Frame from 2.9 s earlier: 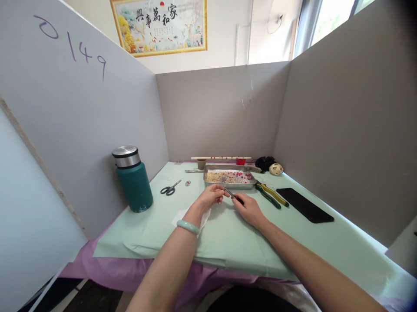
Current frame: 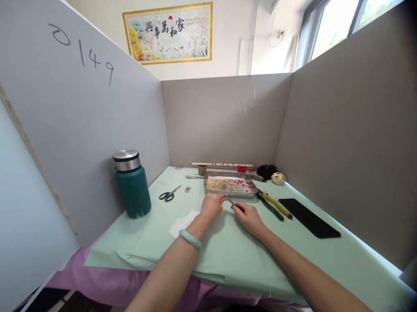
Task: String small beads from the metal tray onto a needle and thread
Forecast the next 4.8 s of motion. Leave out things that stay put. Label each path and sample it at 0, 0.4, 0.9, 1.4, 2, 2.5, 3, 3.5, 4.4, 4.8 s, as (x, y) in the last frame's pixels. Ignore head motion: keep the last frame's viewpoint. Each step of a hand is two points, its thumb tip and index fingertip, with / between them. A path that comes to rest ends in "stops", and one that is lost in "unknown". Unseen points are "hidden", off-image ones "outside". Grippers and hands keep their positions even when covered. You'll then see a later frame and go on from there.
left hand: (226, 199)/(226, 204) (227, 199)/(226, 205) (224, 194)/(226, 196) (221, 190)/(223, 196) (223, 192)/(226, 198) (226, 198)/(230, 200) stops
right hand: (231, 206)/(233, 210) (232, 206)/(233, 210) (234, 205)/(234, 204) (234, 204)/(233, 201) (233, 205)/(232, 203) (233, 205)/(233, 203) (233, 206)/(232, 204) stops

